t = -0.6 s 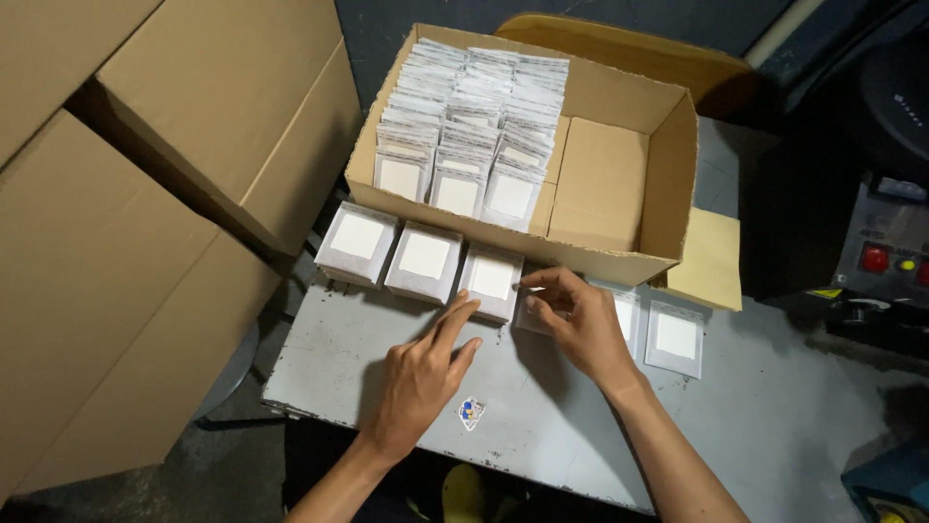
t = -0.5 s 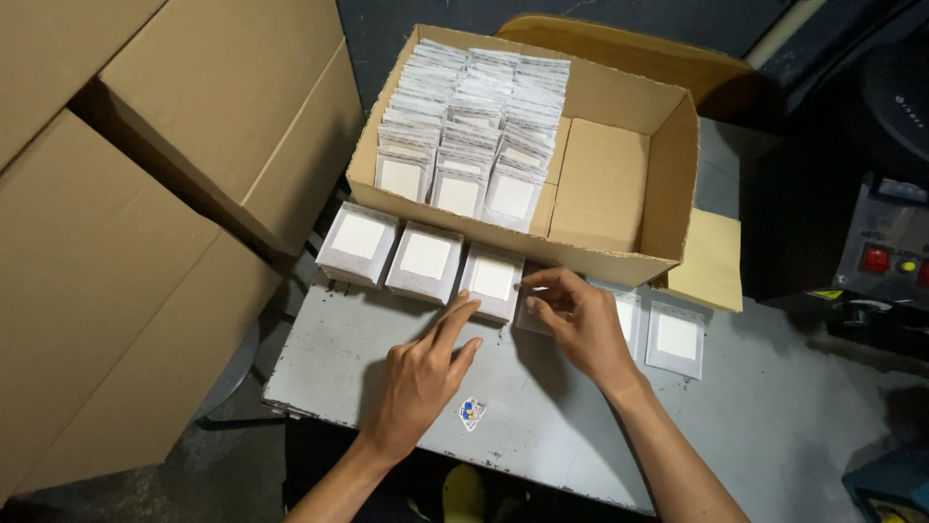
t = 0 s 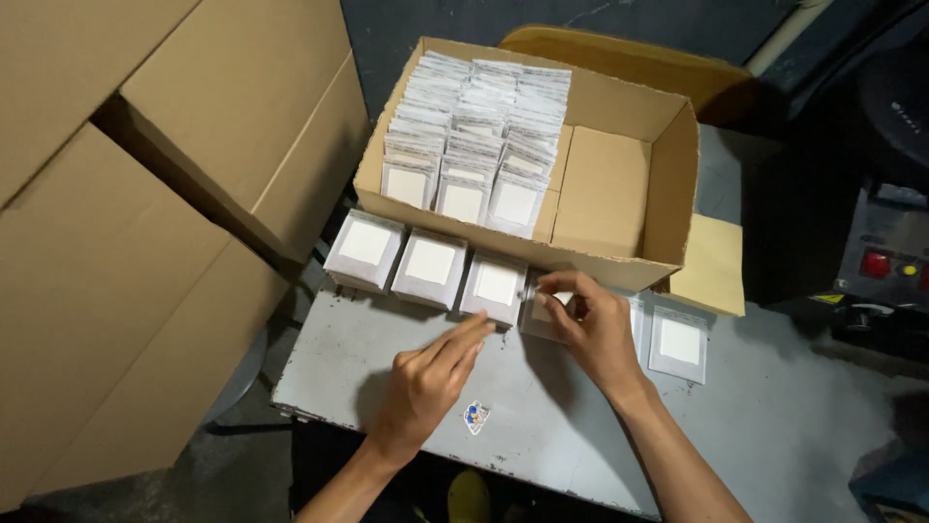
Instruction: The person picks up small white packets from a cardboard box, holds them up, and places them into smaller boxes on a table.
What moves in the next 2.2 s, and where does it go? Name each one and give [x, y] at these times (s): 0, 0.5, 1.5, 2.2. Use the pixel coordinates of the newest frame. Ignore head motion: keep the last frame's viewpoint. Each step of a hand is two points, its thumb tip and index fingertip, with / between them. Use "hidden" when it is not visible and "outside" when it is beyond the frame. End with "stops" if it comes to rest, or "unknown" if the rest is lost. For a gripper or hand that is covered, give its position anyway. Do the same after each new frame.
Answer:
small white packet in clear sleeve: [462, 202] [462, 202] [445, 197] [451, 187]
left hand: [475, 347]/[487, 321] [446, 277]/[435, 306] [389, 159]/[411, 149] [394, 157]/[409, 149]
right hand: [540, 301]/[541, 285] [576, 281]/[572, 313] [457, 219]/[480, 209] [461, 194]/[477, 180]

